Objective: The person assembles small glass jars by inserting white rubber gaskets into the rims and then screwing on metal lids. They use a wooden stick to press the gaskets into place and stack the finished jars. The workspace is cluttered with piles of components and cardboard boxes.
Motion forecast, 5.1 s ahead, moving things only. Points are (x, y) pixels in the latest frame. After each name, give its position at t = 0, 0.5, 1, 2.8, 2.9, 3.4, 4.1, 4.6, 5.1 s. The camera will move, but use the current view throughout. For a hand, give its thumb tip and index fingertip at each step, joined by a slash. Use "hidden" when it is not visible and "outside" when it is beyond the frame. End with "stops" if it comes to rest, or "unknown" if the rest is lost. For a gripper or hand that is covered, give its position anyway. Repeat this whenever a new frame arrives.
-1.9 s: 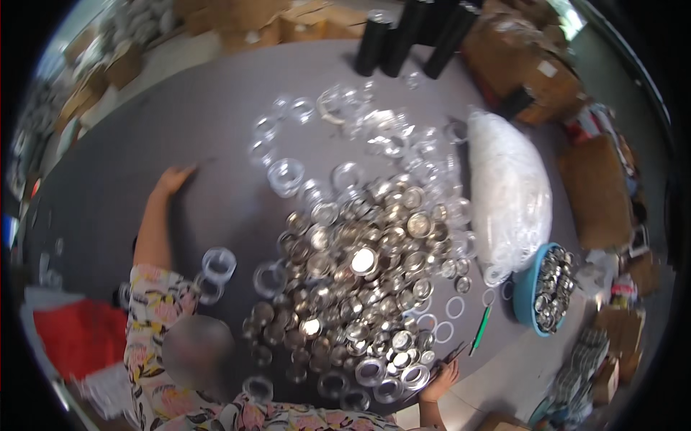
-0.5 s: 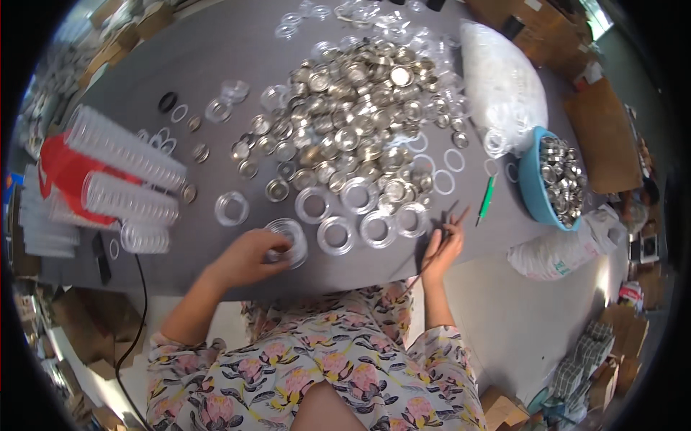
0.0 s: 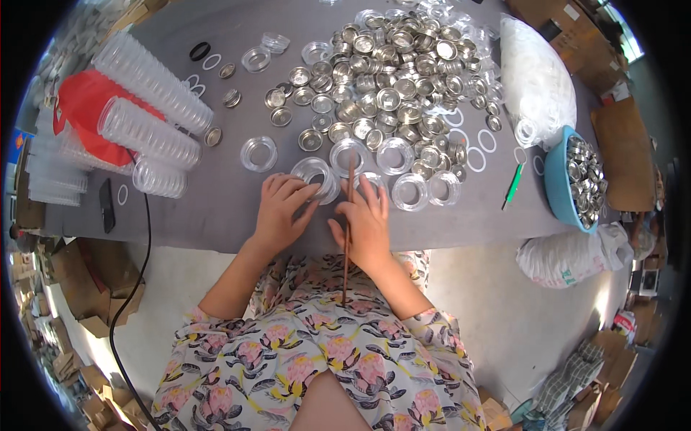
thin wooden stick: (348, 228) (418, 241) (437, 241) (435, 235) (431, 235) (419, 222) (425, 227) (430, 231) (429, 232)
clear jar rim: (258, 154) (258, 154) (258, 154) (258, 154) (258, 154) (263, 114) stops
clear jar rim: (310, 176) (293, 189) (299, 188) (299, 188) (299, 188) (310, 163) (307, 169) stops
clear jar rim: (322, 186) (344, 176) stops
clear jar rim: (256, 59) (256, 59) hidden (236, 192) (238, 192) hidden hidden (255, 150) (255, 150)
clear jar rim: (274, 43) (274, 43) (274, 43) (264, 185) (268, 184) (290, 137) (289, 128) stops
clear jar rim: (316, 54) (316, 54) (316, 54) (316, 54) (316, 54) (316, 54) (308, 56) (267, 212) (273, 184)
left hand: (310, 202)/(314, 185) (302, 211)/(301, 190) (273, 59)/(270, 28) (264, 215)/(243, 168) (275, 220)/(246, 169) (294, 183)/(280, 132) (312, 64)/(312, 60) (269, 235)/(276, 218) (316, 159)/(314, 144)
right hand: (335, 221)/(340, 211) (407, 218)/(418, 215) (429, 228)/(438, 227) (423, 222)/(443, 217) (403, 226)/(436, 213) (393, 212)/(429, 196) (428, 212)/(454, 200) (419, 213)/(442, 204) (421, 211)/(441, 203)

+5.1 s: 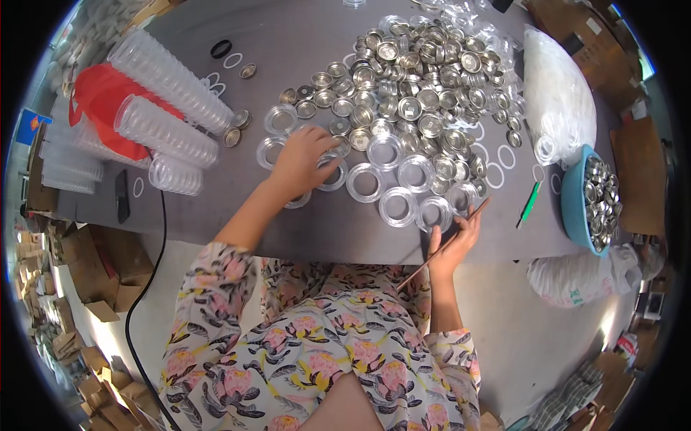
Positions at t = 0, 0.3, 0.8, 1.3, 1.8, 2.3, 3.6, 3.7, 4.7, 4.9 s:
thin wooden stick: (443, 246) (444, 245) (448, 251) (468, 239) (474, 249) (472, 248) (469, 251) (470, 252) (465, 249) (473, 230)
clear jar rim: hidden hidden hidden hidden (388, 31) (340, 31) (269, 79) stops
left hand: (336, 166)/(334, 150) (349, 155)/(341, 148) (370, 155)/(375, 141) (376, 53)/(375, 33) (385, 33)/(386, 23) (342, 43)/(327, 34) (355, 69)/(365, 61) (354, 69)/(363, 63) (436, 123)/(438, 122) (434, 120)/(438, 119)
right hand: (436, 224)/(457, 218) (437, 225)/(457, 219) (440, 232)/(456, 223) (469, 227)/(480, 225) (470, 235)/(478, 234) (471, 230)/(480, 230) (474, 230)/(483, 228) (474, 230)/(483, 228) (466, 229)/(477, 227) (478, 219)/(489, 205)

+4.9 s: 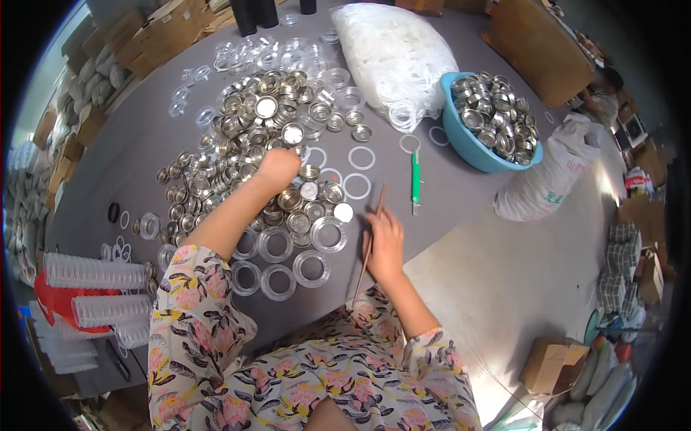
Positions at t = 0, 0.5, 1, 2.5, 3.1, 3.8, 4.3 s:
thin wooden stick: (368, 248) (359, 203) stops
bunch of white rubber gaskets: hidden hidden hidden (396, 74) (267, 237) (280, 231) (282, 237)
white rubber gasket: hidden hidden hidden hidden hidden (197, 247) (182, 287)
left hand: (284, 171)/(288, 168) (289, 208)/(294, 184) (222, 318)/(221, 309) (238, 310)/(235, 298) (224, 256)/(222, 246) (183, 256)/(185, 253) (191, 297)/(186, 294)
right hand: (368, 233)/(368, 216) (411, 111)/(405, 87) (411, 76)/(398, 61) (381, 59)/(382, 51) (265, 234)/(263, 215) (282, 224)/(276, 218) (285, 227)/(277, 221)

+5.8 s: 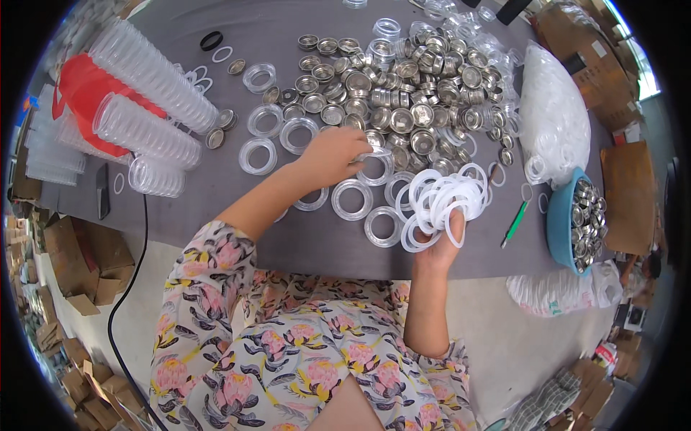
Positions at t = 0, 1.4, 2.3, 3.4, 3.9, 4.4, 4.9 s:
bunch of white rubber gaskets: (443, 201) (416, 193) (429, 199) (429, 200) (428, 197) (403, 201) (421, 207)
white rubber gasket: (373, 157) (264, 121) stops
white rubber gasket: hidden hidden hidden hidden hidden (432, 161) (323, 174)
left hand: (359, 162)/(364, 155) (335, 158)/(333, 153) (268, 69)/(269, 70) (251, 73)/(249, 74) (274, 73)/(272, 70) (419, 151)/(420, 146) (307, 166)/(306, 165)
right hand: (456, 203)/(450, 186) (421, 197)/(427, 173) (439, 200)/(436, 183) (434, 203)/(438, 182) (433, 203)/(436, 179) (413, 204)/(410, 185) (431, 209)/(429, 188)

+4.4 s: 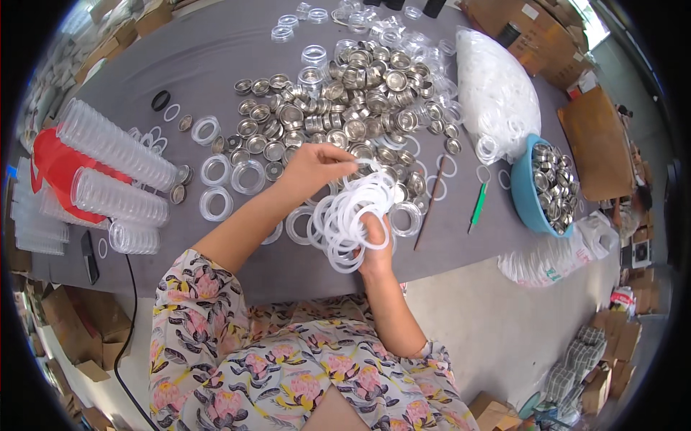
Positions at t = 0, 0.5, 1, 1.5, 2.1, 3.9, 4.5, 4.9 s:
bunch of white rubber gaskets: (353, 215) (372, 217) (360, 223) (367, 222) (366, 221) (391, 226) (394, 227) (398, 226)
white rubber gasket: (365, 172) (273, 207) (265, 222) stops
white rubber gasket: hidden hidden hidden (326, 206) (233, 241) (233, 248) stops
white rubber gasket: hidden hidden hidden hidden hidden (337, 226) (338, 226) (322, 192)
left hand: (354, 166)/(355, 160) (259, 203)/(259, 203) (256, 216)/(249, 215) (309, 213)/(308, 209) (233, 257)/(233, 252) (292, 226)/(288, 217) (330, 245)/(332, 236) (312, 190)/(310, 184)
right hand: (362, 216)/(357, 199) (381, 216)/(377, 197) (367, 222)/(366, 198) (372, 220)/(370, 198) (372, 219)/(365, 204) (396, 227)/(394, 207) (402, 227)/(398, 210) (404, 228)/(404, 209)

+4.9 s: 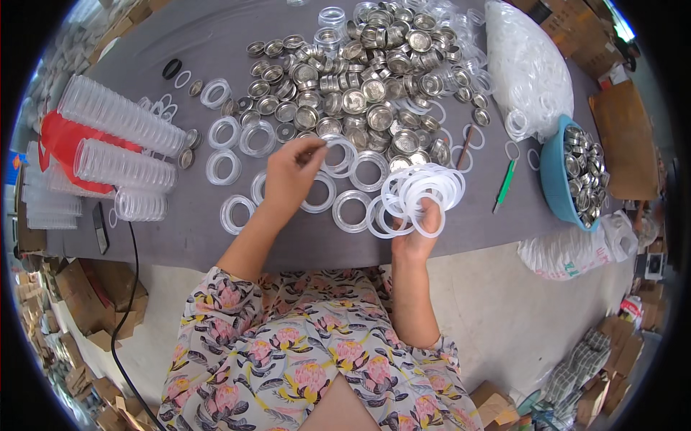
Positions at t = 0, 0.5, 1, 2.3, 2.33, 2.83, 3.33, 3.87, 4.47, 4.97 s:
bunch of white rubber gaskets: (418, 196) (416, 196) (434, 200) (448, 206) (448, 207) (446, 210) (473, 214) (463, 214) (476, 192) (482, 168)
white rubber gasket: hidden hidden hidden (374, 202) (371, 202) (356, 217) hidden hidden (359, 215) (359, 215)
white rubber gasket: hidden hidden hidden hidden hidden hidden (409, 209) (392, 211) stops
white rubber gasket: hidden hidden hidden hidden hidden hidden hidden hidden (470, 192) (438, 166)
left hand: (324, 152)/(323, 146) (336, 153)/(333, 145) (369, 168)/(369, 166) (355, 194)/(355, 191) (352, 196)/(352, 192) (358, 210)/(352, 202) (396, 204)/(395, 202) (384, 198)/(386, 192) (466, 185)/(466, 177) (427, 165)/(425, 157)
right hand: (424, 198)/(425, 178) (424, 196)/(420, 177) (439, 202)/(440, 187) (446, 208)/(447, 198) (447, 209)/(448, 198) (445, 212)/(446, 201) (469, 218)/(470, 205) (461, 217)/(462, 205) (473, 194)/(478, 186) (485, 165)/(483, 166)

